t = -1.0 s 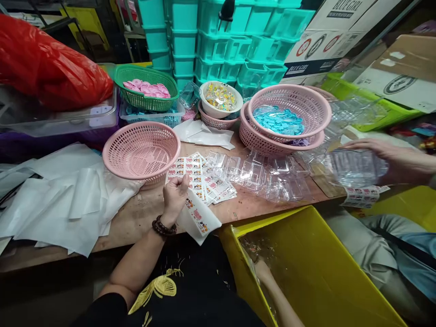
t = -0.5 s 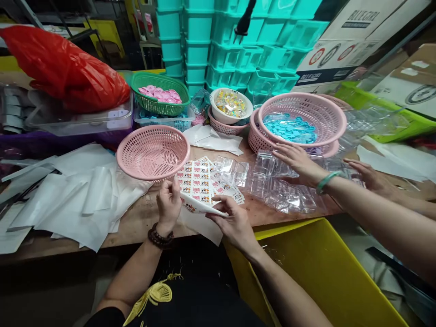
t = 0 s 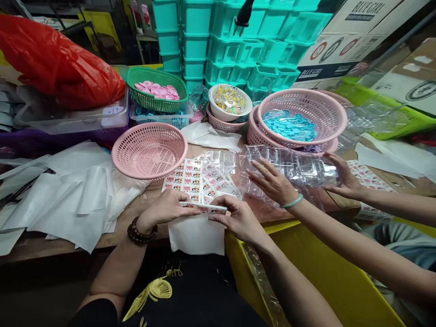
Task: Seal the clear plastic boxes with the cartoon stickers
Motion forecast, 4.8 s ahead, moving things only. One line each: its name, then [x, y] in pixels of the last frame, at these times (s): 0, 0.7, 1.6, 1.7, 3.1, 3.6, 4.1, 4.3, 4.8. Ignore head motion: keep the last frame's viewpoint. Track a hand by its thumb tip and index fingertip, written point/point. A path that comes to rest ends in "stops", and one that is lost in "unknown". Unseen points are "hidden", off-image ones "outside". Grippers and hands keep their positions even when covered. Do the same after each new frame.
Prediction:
nearly empty white sticker sheet: [197, 229] [199, 226] [170, 252] [168, 254] [164, 246] [182, 249] [209, 228] [213, 234] [195, 223]
clear plastic box: [217, 182] [217, 182] [211, 197] [208, 198] [196, 190] [219, 196] [262, 261] hidden hidden
left hand: [200, 210]/[188, 213] [201, 204]/[190, 211] [188, 192]/[194, 200] [195, 192]/[196, 201] [195, 199]/[194, 188] [201, 201]/[203, 185] [208, 185]/[203, 177] [218, 193]/[211, 180] [202, 197]/[198, 201]
right hand: [208, 213]/[214, 207] [206, 199]/[205, 199] [220, 204]/[216, 196] [215, 207]/[206, 205] [200, 188]/[204, 193] [224, 208]/[225, 190] [260, 249]/[264, 249] [216, 221]/[217, 206] [201, 197]/[200, 200]

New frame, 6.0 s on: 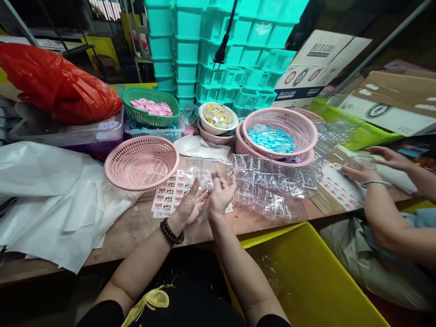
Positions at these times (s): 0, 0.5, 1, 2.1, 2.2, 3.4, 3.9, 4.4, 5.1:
full cartoon sticker sheet: [171, 193] [171, 193] [171, 193] [171, 193] [171, 193] [234, 183] [188, 228] [180, 258] [180, 253]
clear plastic box: [203, 174] [200, 197] [196, 196] [183, 222] [171, 230] [186, 204] stops
clear plastic box: [221, 174] [198, 180] [197, 180] [188, 195] [173, 203] [187, 185] stops
left hand: [199, 177]/[207, 181] [196, 183]/[200, 185] [189, 188]/[191, 183] [178, 222]/[184, 202] [166, 230]/[173, 211] [193, 195]/[184, 177] [190, 206]/[196, 201] [186, 226]/[186, 223] [184, 223]/[185, 224]
right hand: [217, 178]/[236, 173] [234, 201]/[237, 199] [194, 207]/[204, 211] [197, 188]/[202, 194] [183, 188]/[193, 186] [252, 183]/[248, 183] [215, 200]/[219, 172] [190, 224]/[192, 213] [194, 221]/[199, 225]

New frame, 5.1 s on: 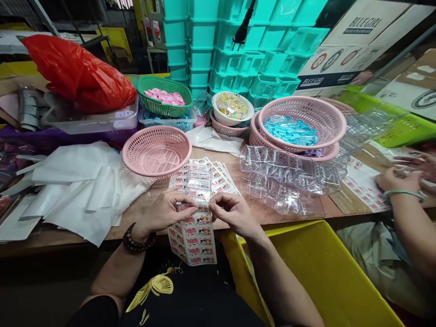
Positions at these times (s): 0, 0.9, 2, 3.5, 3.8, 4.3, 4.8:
full cartoon sticker sheet: [192, 235] [180, 245] [162, 224] [179, 219] [183, 218] [175, 227] [185, 221]
clear plastic box: [198, 193] [198, 193] [197, 190] [195, 184] stops
left hand: [196, 209]/[197, 209] [194, 212]/[191, 217] [177, 185]/[183, 184] [182, 208]/[179, 200] [181, 207]/[179, 204] [187, 213]/[189, 210] [188, 212]/[187, 210]
right hand: [207, 206]/[211, 210] [197, 220]/[198, 215] [201, 173]/[208, 177] [186, 201]/[191, 185] [194, 196]/[199, 202] [190, 209]/[194, 209] [189, 208]/[194, 214]

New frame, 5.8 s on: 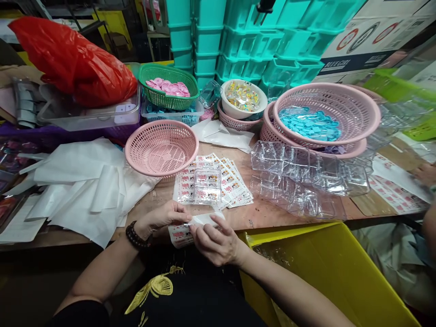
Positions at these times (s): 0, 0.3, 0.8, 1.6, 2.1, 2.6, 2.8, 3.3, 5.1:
full cartoon sticker sheet: [191, 229] [191, 217] [200, 231] [182, 231] [183, 227] [184, 225] [185, 226] [185, 227] [201, 223]
clear plastic box: [207, 194] [207, 194] [205, 178] [208, 200] [208, 200] [208, 200] [208, 200] [208, 200] [204, 182]
clear plastic box: [208, 179] [208, 179] [203, 166] [227, 169] stops
left hand: [195, 221]/[186, 224] [174, 203]/[172, 205] [190, 190]/[191, 198] [178, 201]/[184, 199] [190, 200]/[189, 175] [192, 199]/[193, 175] [194, 201]/[199, 179] [194, 202]/[199, 180] [203, 192]/[211, 195]
right hand: [198, 244]/[184, 244] [239, 182]/[238, 174] [223, 181]/[233, 160] [225, 182]/[225, 174] [209, 177]/[214, 182] [209, 177]/[213, 181] [209, 177]/[213, 181] [207, 177]/[212, 180] [210, 198]/[209, 177]

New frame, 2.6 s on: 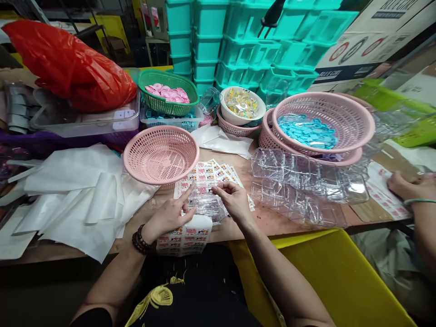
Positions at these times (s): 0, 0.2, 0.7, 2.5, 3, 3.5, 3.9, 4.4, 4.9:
full cartoon sticker sheet: [185, 236] [186, 238] [186, 238] [202, 233] [185, 249] [208, 224] [207, 228] [208, 236] [202, 251]
clear plastic box: [210, 208] [210, 208] [210, 208] [205, 190] [200, 208] stops
left hand: [193, 209]/[194, 182] [195, 210]/[199, 187] [195, 211]/[200, 188] [204, 201]/[212, 203] [186, 212]/[175, 230] [192, 223]/[191, 208] [189, 218]/[179, 195] [204, 234]/[206, 217] [204, 244]/[190, 242]
right hand: [211, 186]/[214, 190] [211, 186]/[215, 190] [208, 186]/[214, 188] [213, 209]/[211, 185] [200, 194]/[207, 193] [222, 223]/[224, 190] [227, 226]/[228, 195] [220, 232]/[219, 235] [225, 240]/[216, 239]

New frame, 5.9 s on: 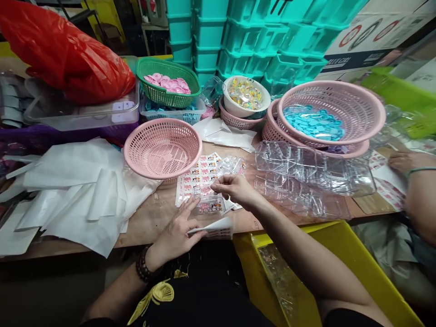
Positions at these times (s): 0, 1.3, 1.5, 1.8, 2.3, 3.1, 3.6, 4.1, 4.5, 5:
full cartoon sticker sheet: [213, 228] [212, 229] [210, 231] [212, 231] [232, 257] [206, 228] [204, 231] [225, 232] [224, 229] [224, 223]
clear plastic box: [208, 203] [208, 203] [208, 201] [206, 202] [294, 228] hidden hidden hidden hidden hidden
clear plastic box: [232, 167] [232, 167] [232, 167] [232, 167] [232, 167] [232, 167] [293, 218] [287, 280] hidden hidden
left hand: [203, 230]/[201, 233] [205, 228]/[204, 230] [202, 224]/[203, 226] [202, 229]/[199, 234] [212, 253]/[212, 260] [201, 229]/[197, 230] [199, 229]/[195, 229] [227, 222]/[219, 220] [221, 225]/[217, 209] [224, 206]/[223, 205]
right hand: [207, 185]/[217, 190] [205, 188]/[209, 192] [210, 186]/[216, 181] [209, 190]/[215, 198] [306, 226]/[302, 218] [272, 207]/[261, 197] [306, 218]/[286, 198] [282, 259]/[281, 257] [219, 215]/[224, 219] [230, 205]/[230, 207]

